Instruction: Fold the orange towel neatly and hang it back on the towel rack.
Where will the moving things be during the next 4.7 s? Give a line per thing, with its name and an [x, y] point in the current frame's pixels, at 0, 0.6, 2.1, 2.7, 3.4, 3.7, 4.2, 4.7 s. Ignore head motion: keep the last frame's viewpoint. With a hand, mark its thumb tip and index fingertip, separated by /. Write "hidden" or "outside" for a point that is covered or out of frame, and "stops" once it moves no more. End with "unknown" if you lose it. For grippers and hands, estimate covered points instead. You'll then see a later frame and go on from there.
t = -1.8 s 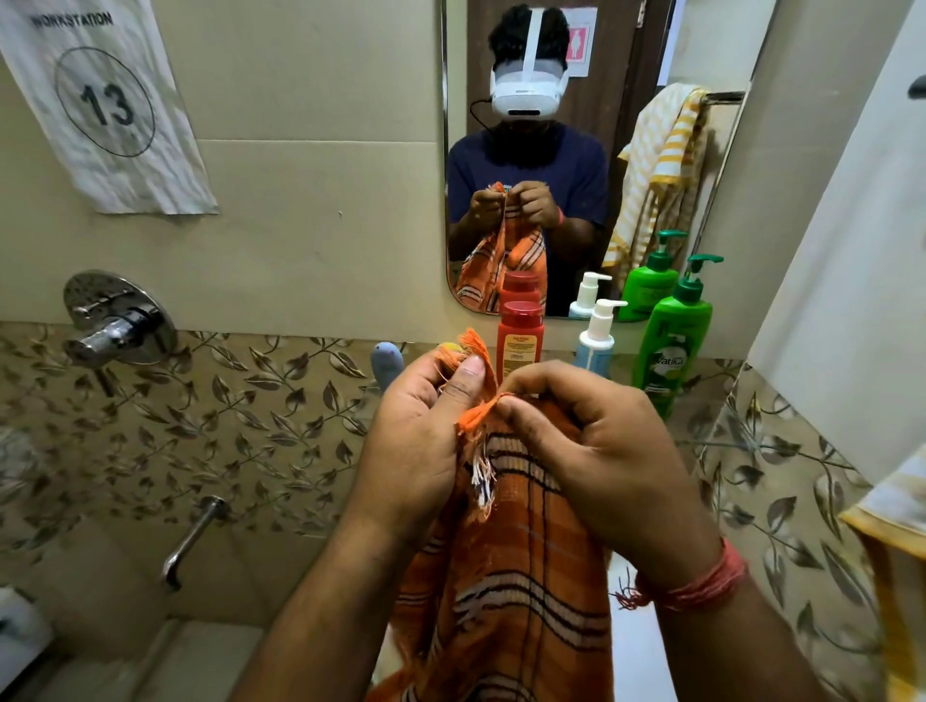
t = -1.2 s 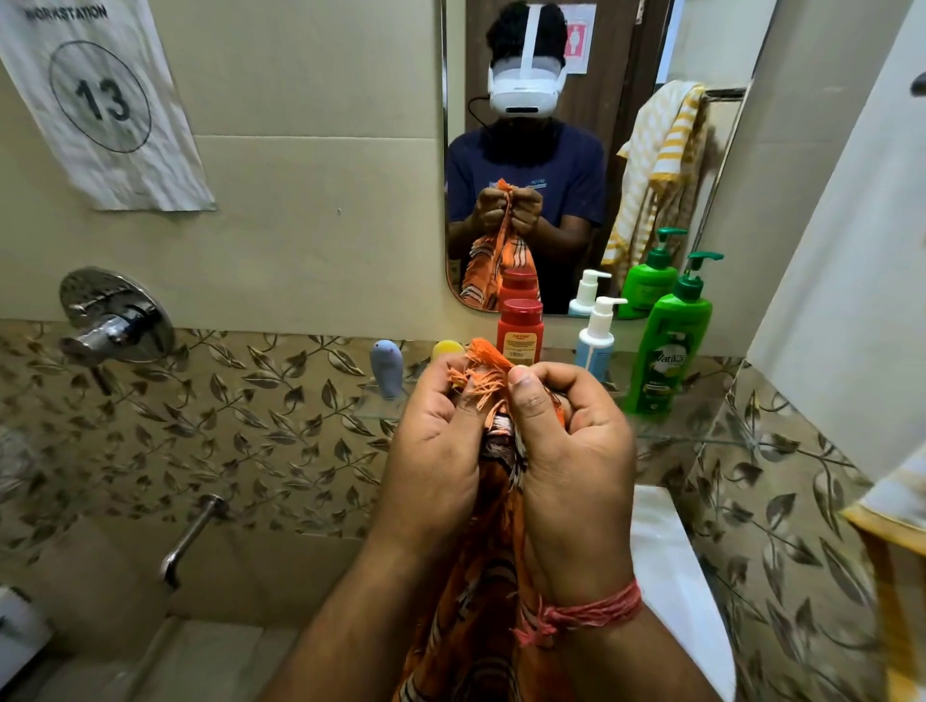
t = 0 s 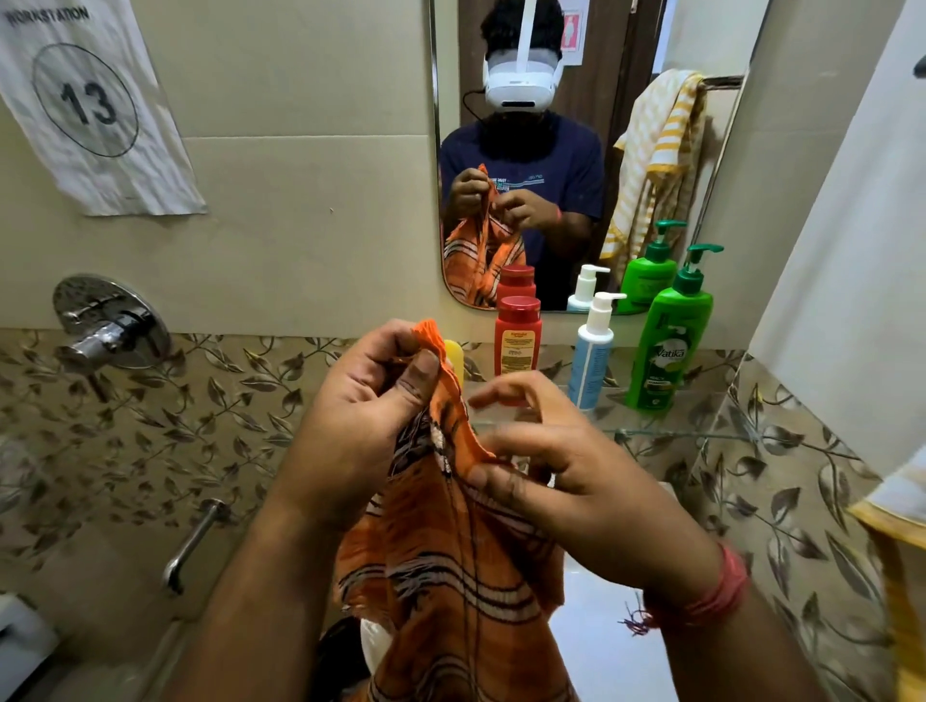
orange plaid towel: [456, 564] [464, 597] [445, 585] [439, 616] [434, 601] [434, 604] [442, 632] [460, 621]
left hand: [435, 354]/[456, 355] [437, 339]/[458, 350] [394, 311]/[419, 320] [413, 329]/[430, 338] [304, 291]/[321, 294] [280, 300]/[298, 305] [225, 326]/[238, 327] [224, 347]/[232, 342]
right hand: [473, 474]/[455, 475] [430, 515]/[479, 534] [466, 458]/[442, 448] [444, 514]/[433, 532] [476, 608]/[471, 630] [500, 558]/[491, 591] [532, 587]/[534, 597] [569, 568]/[572, 553]

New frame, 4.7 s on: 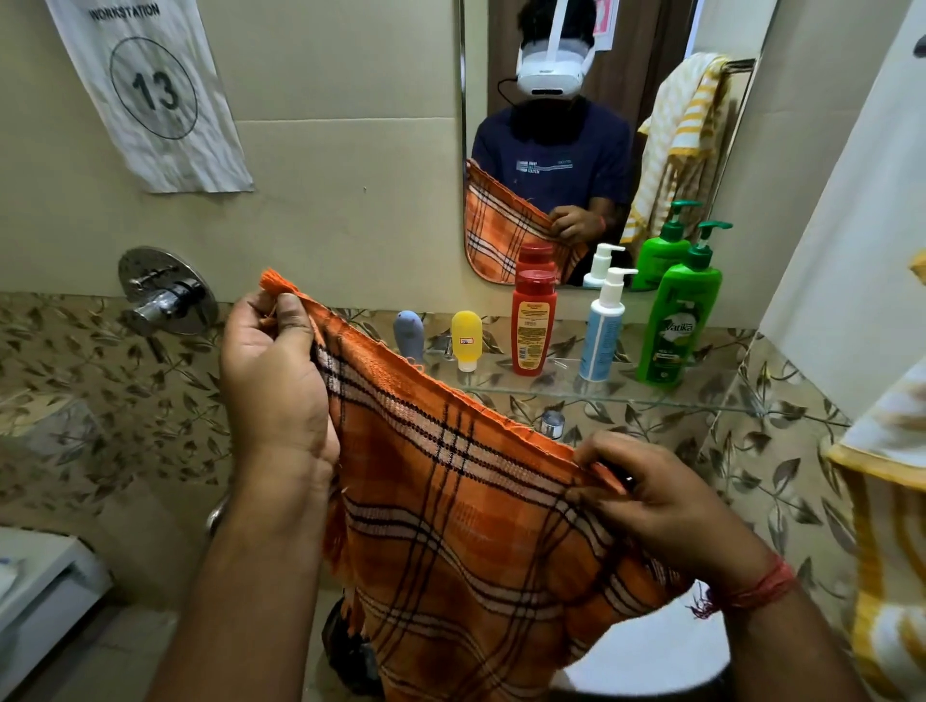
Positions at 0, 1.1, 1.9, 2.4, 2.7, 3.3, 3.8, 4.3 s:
orange plaid towel: [470, 521] [433, 506] [427, 474] [441, 456] [455, 445] [454, 453] [472, 471] [502, 475]
left hand: [283, 291]/[290, 285] [357, 251]/[377, 249] [343, 243]/[358, 244] [300, 245]/[308, 242] [285, 239]/[297, 238] [286, 252]/[291, 244] [425, 264]/[423, 282] [533, 368]/[523, 374]
right hand: [566, 493]/[569, 480] [457, 492]/[450, 491] [454, 466]/[454, 471] [536, 439]/[529, 446] [564, 433]/[582, 442] [557, 444]/[560, 452] [533, 375]/[530, 382] [530, 372]/[534, 378]

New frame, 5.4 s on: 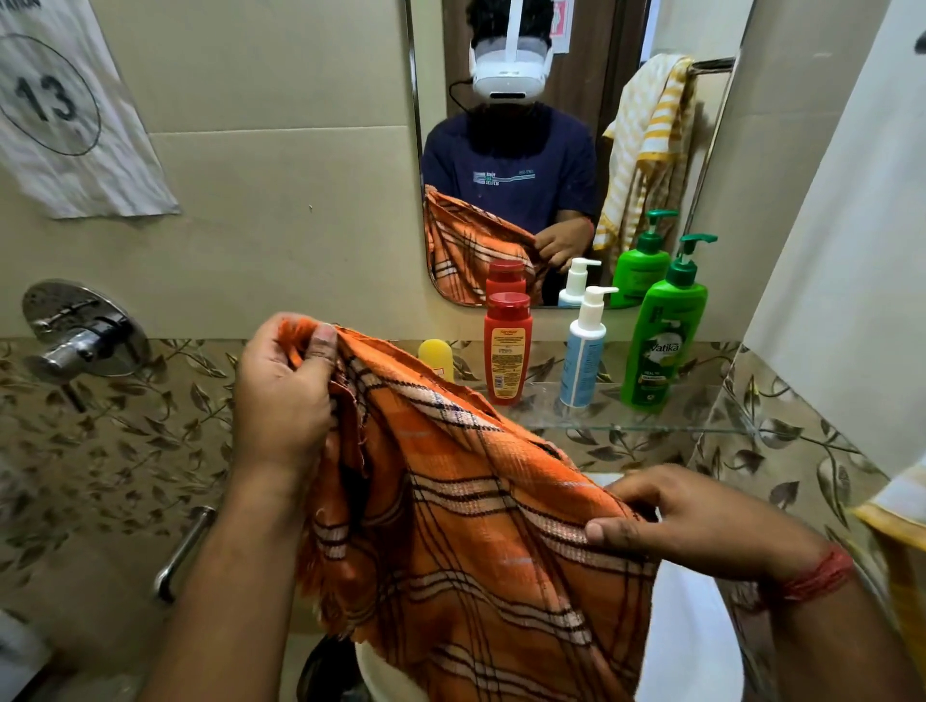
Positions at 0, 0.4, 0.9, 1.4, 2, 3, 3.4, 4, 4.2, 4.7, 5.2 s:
orange plaid towel: [470, 528] [455, 514] [498, 513] [501, 536] [472, 549] [482, 599] [451, 605] [490, 590] [485, 594] [491, 604] [493, 614]
left hand: [325, 321]/[329, 345] [275, 304]/[285, 328] [260, 308]/[270, 334] [254, 323]/[261, 347] [225, 335]/[232, 362] [448, 299]/[469, 323] [423, 301]/[484, 305] [464, 395]/[473, 381] [455, 386]/[457, 355] [448, 378]/[438, 321] [451, 434]/[450, 421]
right hand: [580, 527]/[608, 545] [615, 510]/[629, 531] [719, 399]/[723, 398] [735, 393]/[741, 387] [700, 425]/[711, 430] [516, 420]/[508, 404] [449, 465]/[448, 462] [486, 431]/[484, 433] [481, 438]/[478, 441] [490, 451]/[485, 454] [489, 458]/[499, 463]

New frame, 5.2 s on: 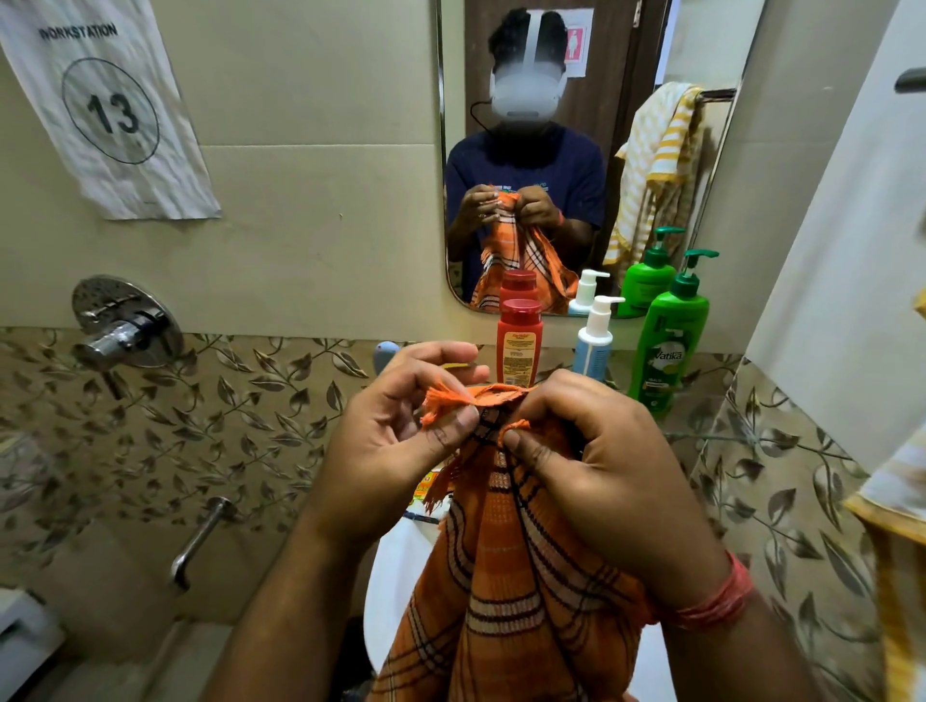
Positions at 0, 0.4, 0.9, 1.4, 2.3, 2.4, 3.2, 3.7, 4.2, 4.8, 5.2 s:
orange plaid towel: [503, 564] [501, 572] [502, 573] [498, 576] [501, 574] [502, 576] [500, 582] [495, 587] [447, 530] [456, 528] [469, 551]
left hand: [471, 410]/[471, 399] [456, 404]/[440, 405] [463, 407]/[466, 401] [454, 387]/[462, 380] [466, 363]/[462, 362] [468, 360]/[460, 359] [493, 391]/[504, 384] [478, 386]/[487, 396] [346, 319]/[334, 311] [282, 332]/[263, 324] [236, 341]/[213, 333]
right hand: [503, 435]/[511, 438] [492, 435]/[501, 438] [494, 438]/[492, 433] [491, 449]/[489, 447] [501, 452]/[502, 450] [501, 453]/[502, 451] [495, 388]/[516, 395] [482, 410]/[508, 413] [486, 536]/[493, 529] [578, 548]/[621, 563] [680, 491]/[688, 521]

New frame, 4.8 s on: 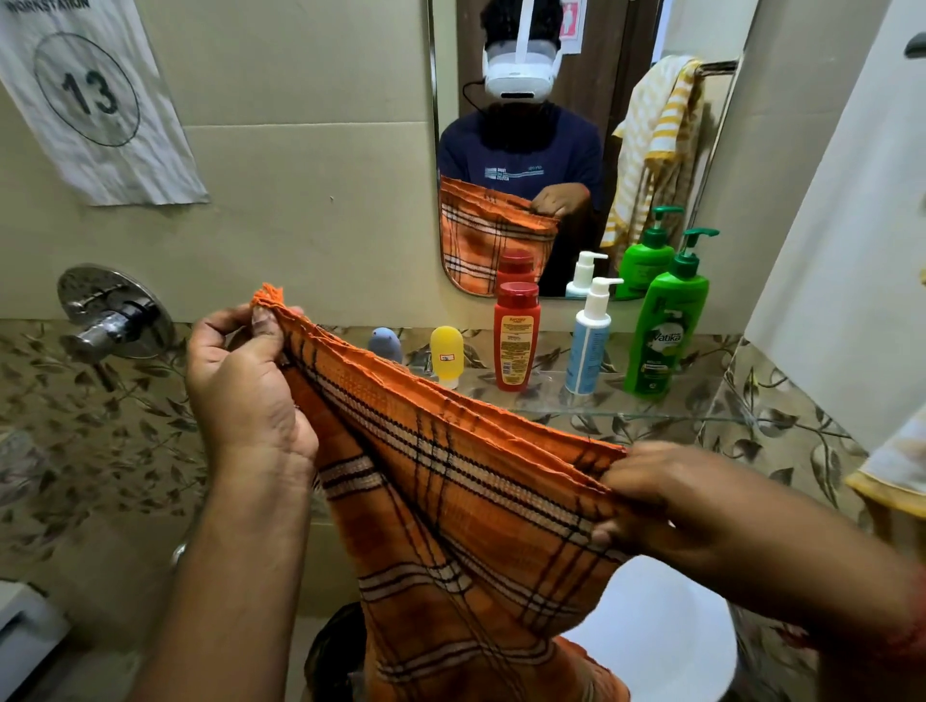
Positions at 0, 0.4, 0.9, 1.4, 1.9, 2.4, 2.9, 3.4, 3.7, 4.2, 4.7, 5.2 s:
orange plaid towel: [456, 514] [469, 538] [487, 591] [461, 597] [474, 555] [493, 540] [529, 524] [540, 509] [512, 523] [501, 534] [488, 505] [513, 480]
left hand: [273, 318]/[252, 309] [225, 328]/[200, 319] [229, 361]/[202, 351] [224, 359]/[207, 354] [241, 355]/[224, 354] [280, 327]/[264, 330] [322, 358]/[330, 343] [361, 361]/[388, 345] [480, 351]/[508, 352] [509, 360]/[531, 350] [439, 338]/[464, 335] [439, 294]/[467, 295]
right hand: [580, 532]/[624, 546] [688, 473]/[694, 503] [728, 441]/[717, 473] [639, 416]/[604, 452] [727, 380]/[700, 406] [718, 363]/[714, 385] [751, 347]/[754, 343] [737, 383]/[723, 364] [559, 376]/[557, 377] [507, 369]/[525, 321] [535, 444]/[533, 413] [548, 378]/[546, 385]

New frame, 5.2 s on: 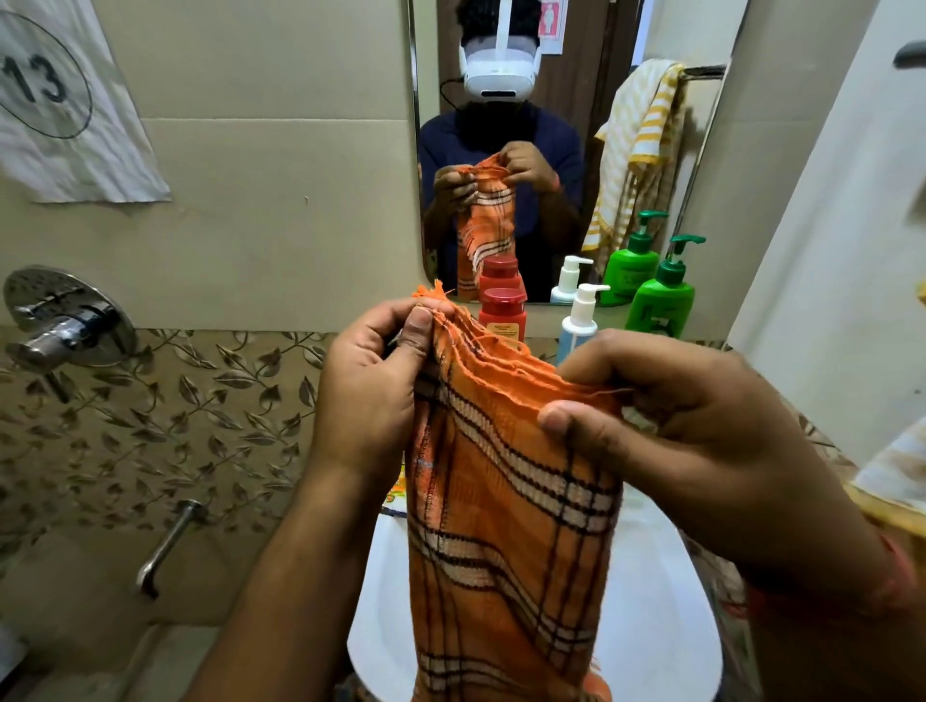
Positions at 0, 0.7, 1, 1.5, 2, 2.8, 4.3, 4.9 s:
orange plaid towel: [503, 514] [465, 543] [461, 578] [458, 632] [487, 616] [534, 596] [547, 507] [555, 504]
left hand: [422, 307]/[452, 309] [400, 327]/[428, 327] [379, 323]/[406, 321] [264, 276]/[301, 268] [331, 293]/[363, 282] [419, 328]/[442, 309] [506, 434]/[508, 403] [499, 366]/[497, 352]
right hand: [543, 410]/[539, 414] [543, 517]/[551, 499] [542, 470]/[515, 450] [605, 484]/[579, 479] [629, 327]/[614, 317] [668, 358]/[676, 343] [593, 389]/[588, 346] [602, 383]/[629, 327]

